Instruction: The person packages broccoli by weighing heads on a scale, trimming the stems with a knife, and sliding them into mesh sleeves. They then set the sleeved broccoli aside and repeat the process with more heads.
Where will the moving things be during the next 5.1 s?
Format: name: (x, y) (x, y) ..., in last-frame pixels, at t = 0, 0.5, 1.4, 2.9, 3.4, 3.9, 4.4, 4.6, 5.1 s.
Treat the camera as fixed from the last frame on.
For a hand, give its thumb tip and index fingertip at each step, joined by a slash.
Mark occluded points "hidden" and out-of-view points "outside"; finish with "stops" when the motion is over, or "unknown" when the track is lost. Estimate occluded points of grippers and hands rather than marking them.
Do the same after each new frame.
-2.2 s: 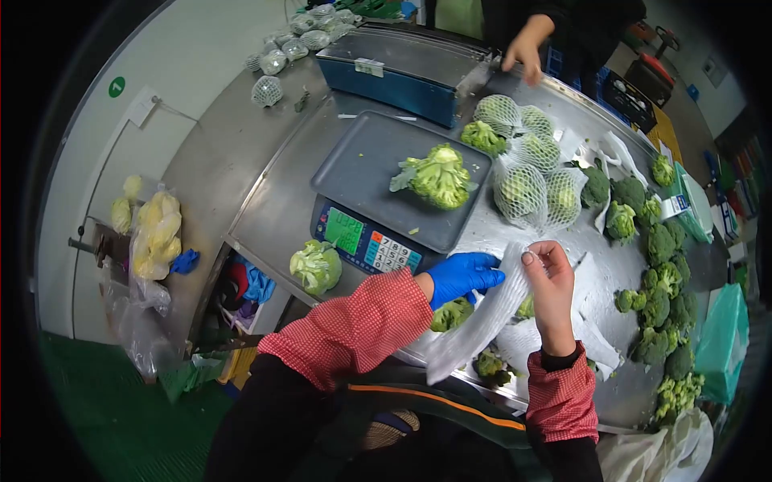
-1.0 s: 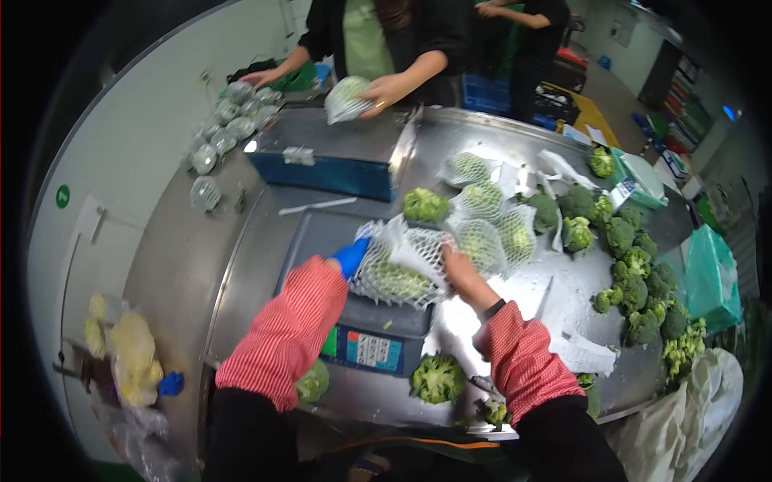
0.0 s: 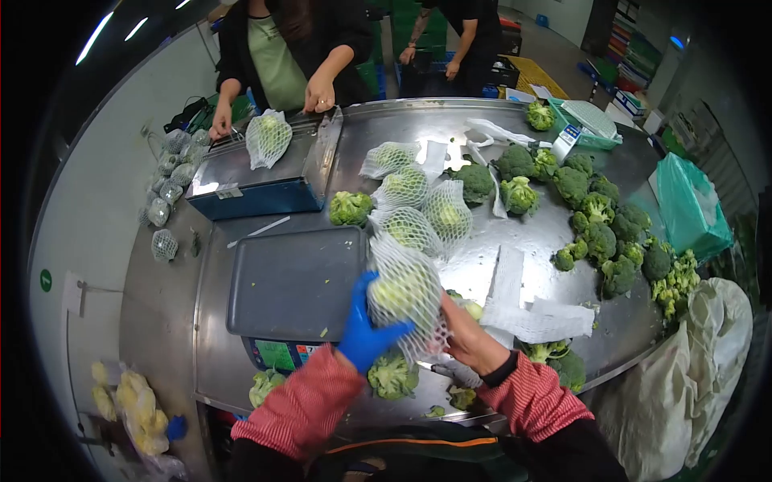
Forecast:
broccoli head: (402, 295) (362, 160) (355, 169) stops
white foam mesh sleeve: (407, 295) (364, 162) (355, 169) stops
broccoli head: (600, 241) (600, 241) (537, 247) (401, 334) (406, 330) (323, 286) (330, 289) stops
white foam mesh sleeve: (483, 360) (483, 360) (483, 360) (483, 360) (483, 360) (483, 360) (453, 348) (435, 356) (406, 399)
left hand: (407, 330)/(379, 275) (367, 169)/(344, 153) (483, 281)/(471, 253) (397, 357)/(385, 307) (392, 351)/(397, 317) (325, 296)/(309, 277) (439, 352)/(420, 319) (432, 341)/(420, 317) (384, 339)/(399, 339)
right hand: (440, 289)/(413, 302) (472, 235)/(474, 233) (564, 242)/(558, 237) (441, 321)/(447, 316) (495, 301)/(491, 290) (482, 349)/(479, 345) (459, 333)/(462, 316) (444, 313)/(447, 286) (399, 343)/(404, 338)

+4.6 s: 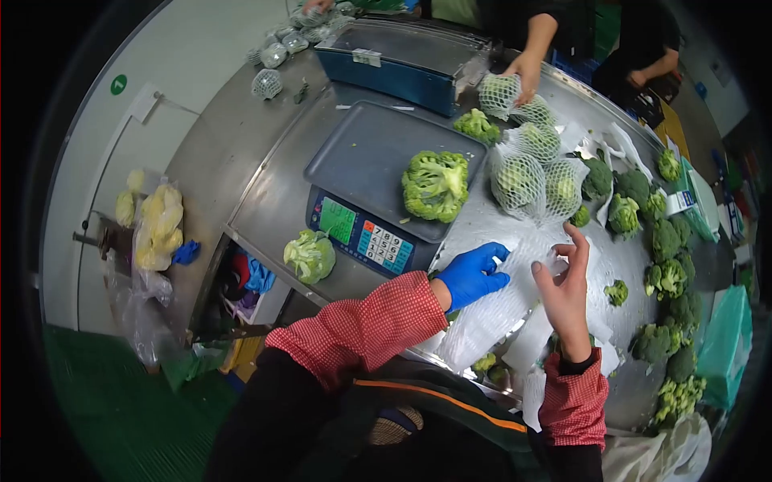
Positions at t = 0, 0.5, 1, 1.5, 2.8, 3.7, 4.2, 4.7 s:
broccoli head: (435, 184) (435, 184) (435, 184) (422, 227) (551, 217) (527, 116) (511, 127) (511, 127)
white foam mesh sleeve: (497, 301) (453, 326) (463, 247) (427, 225) (547, 216) (525, 113) (511, 127) (511, 127)
broccoli head: (651, 343) (651, 343) (651, 343) (651, 343) (651, 343) (648, 328) (542, 215) (435, 161)
white foam mesh sleeve: (584, 313) (584, 313) (584, 313) (584, 313) (584, 313) (584, 313) (584, 313) (580, 265)
left hand: (508, 284)/(507, 257) (468, 256)/(482, 264) (428, 233)/(428, 225) (408, 162)/(437, 185) (547, 207)/(550, 184) (523, 136)/(527, 105) (547, 207)/(544, 184) (421, 168)/(403, 135)
right hand: (539, 263)/(556, 241) (493, 264)/(501, 262) (506, 220)/(496, 218) (493, 208)/(475, 228) (575, 240)/(545, 239) (659, 338)/(668, 335) (594, 271)/(604, 254) (579, 280)/(588, 268)

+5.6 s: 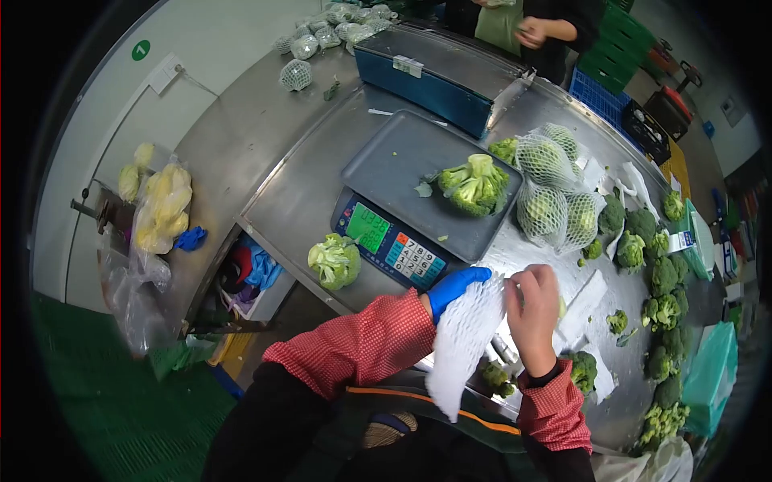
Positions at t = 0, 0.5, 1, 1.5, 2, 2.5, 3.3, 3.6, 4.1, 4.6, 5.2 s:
broccoli head: (474, 184) (474, 184) (475, 201) (480, 314) (581, 215) (569, 142) (568, 133) stops
white foam mesh sleeve: (464, 341) (487, 266) (482, 191) (479, 312) (584, 226) (571, 143) (568, 133) stops
large broccoli head: (662, 275) (662, 275) (662, 275) (662, 275) (662, 275) (662, 275) (627, 298) (591, 289) (471, 199) stops
steel knife: (497, 345) (497, 345) (497, 345) (497, 345) (497, 345) (497, 345) (497, 345) (497, 345) (497, 345) (498, 335) (498, 322)
left hand: (485, 272)/(494, 283) (467, 233)/(485, 245) (459, 150)/(478, 176) (472, 263)/(486, 265) (598, 219)/(594, 198) (586, 155)/(579, 130) (604, 287)/(600, 264) (587, 284)/(585, 269) (457, 188)/(440, 174) (371, 165)/(373, 161) (420, 187)/(408, 175)
right hand: (511, 286)/(519, 284) (518, 241)/(508, 230) (534, 184)/(512, 191) (515, 309)/(489, 303) (602, 274)/(578, 274) (655, 290)/(673, 282) (649, 314)/(643, 304) (617, 309)/(613, 291) (559, 322)/(565, 321) (506, 350)/(509, 345) (505, 349)/(520, 342)

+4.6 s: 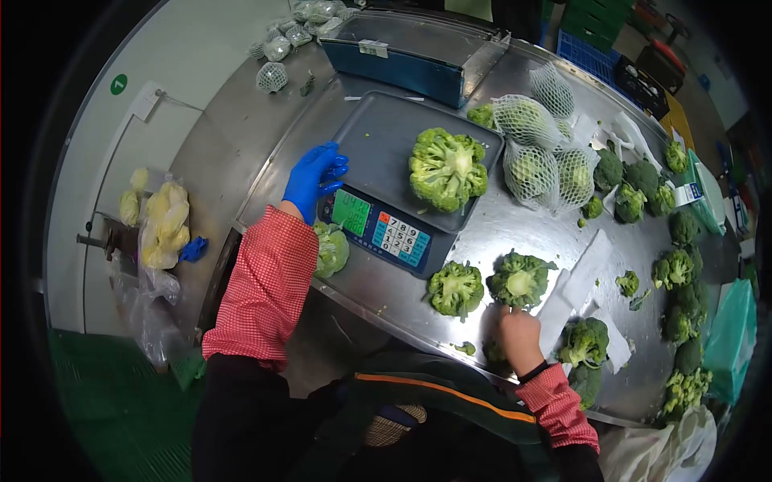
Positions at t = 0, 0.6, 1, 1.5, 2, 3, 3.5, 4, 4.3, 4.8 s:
large broccoli head: (448, 169) (448, 169) (449, 175) (535, 211) (579, 252) (544, 264) (427, 150) (457, 156) (450, 159) (450, 159)
white foam mesh sleeve: (589, 268) (589, 268) (589, 268) (589, 268) (589, 268) (589, 268) (589, 268) (589, 268) (619, 251) (527, 264)
steel knife: (496, 307) (495, 293) (556, 263) (571, 272) (594, 294) (633, 267) (571, 306) (513, 335) stops
small broccoli floret: hidden hidden hidden hidden hidden (574, 296) (628, 285) stops
left hand: (332, 149)/(337, 145) (387, 163)/(378, 154) (445, 172)/(429, 150) (535, 225)/(529, 176) (584, 261)/(590, 219) (558, 268)/(558, 232) (434, 143)/(432, 134) (474, 192)/(478, 173) (543, 281)/(550, 274) (552, 275)/(556, 291)
right hand: (506, 322)/(508, 316) (505, 321)/(520, 313) (549, 285)/(540, 275) (590, 300)/(598, 290) (610, 320)/(615, 322) (622, 304)/(624, 289) (547, 336)/(554, 337) (594, 294)/(596, 283) (609, 287)/(617, 278) (597, 290)/(593, 269)

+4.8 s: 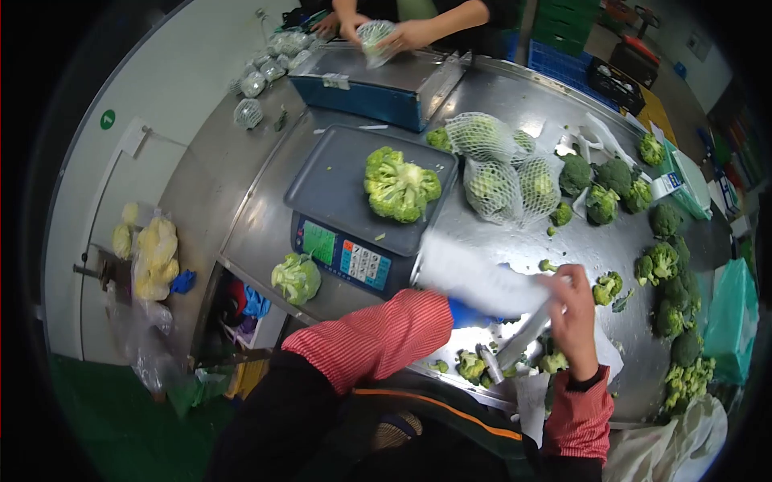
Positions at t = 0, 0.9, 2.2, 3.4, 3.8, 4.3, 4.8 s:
large broccoli head: (401, 184) (401, 184) (401, 184) (474, 248) (501, 131) (479, 130) (482, 134)
white foam mesh sleeve: (482, 280) (414, 322) (413, 175) (481, 253) (506, 130) (480, 129) (481, 133)
left hand: (510, 287)/(517, 304) (431, 257)/(431, 259) (376, 150)/(368, 152) (465, 248)/(466, 206) (485, 110)/(498, 117) (472, 125)/(457, 106) (571, 250)/(573, 245)
right hand: (555, 298)/(547, 278) (455, 254)/(453, 263) (459, 181)/(453, 187) (511, 260)/(483, 259) (563, 219)/(547, 223) (674, 253)/(695, 243) (668, 283)/(686, 270)

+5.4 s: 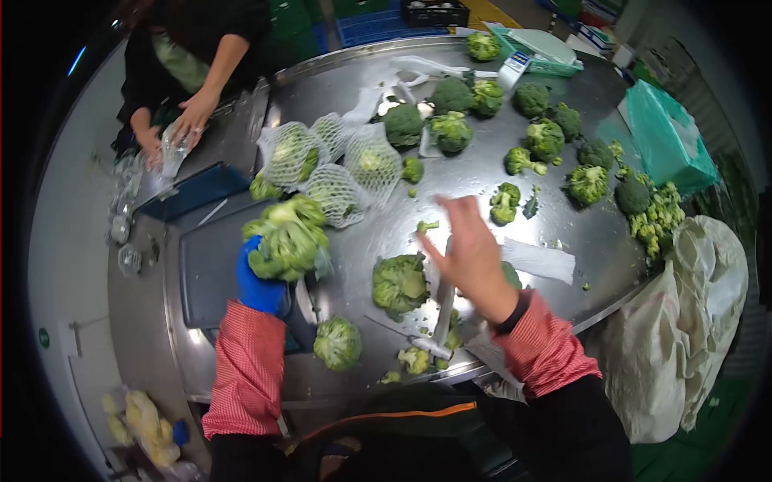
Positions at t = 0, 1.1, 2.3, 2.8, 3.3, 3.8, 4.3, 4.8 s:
broccoli head: (288, 237) (236, 276) (275, 348) (338, 400) (367, 309) (333, 134) (360, 113) (333, 128)
white foam mesh sleeve: (444, 307) (319, 378) (276, 348) (336, 382) (369, 306) (343, 136) (364, 109) (331, 129)
broccoli head: (587, 184) (587, 184) (587, 184) (587, 184) (587, 184) (587, 184) (588, 183) (419, 207)
left hand: (261, 242)/(277, 226) (299, 317)/(308, 317) (238, 314)/(266, 306) (284, 354)/(320, 343) (324, 300)/(334, 284) (322, 144)/(320, 137) (349, 123)/(322, 106) (401, 297)/(398, 285)
right hand: (422, 243)/(439, 205) (299, 356)/(301, 349) (306, 288)/(289, 311) (370, 310)/(333, 327) (402, 295)/(376, 302) (428, 196)/(422, 197) (585, 182)/(610, 177) (441, 220)/(445, 180)

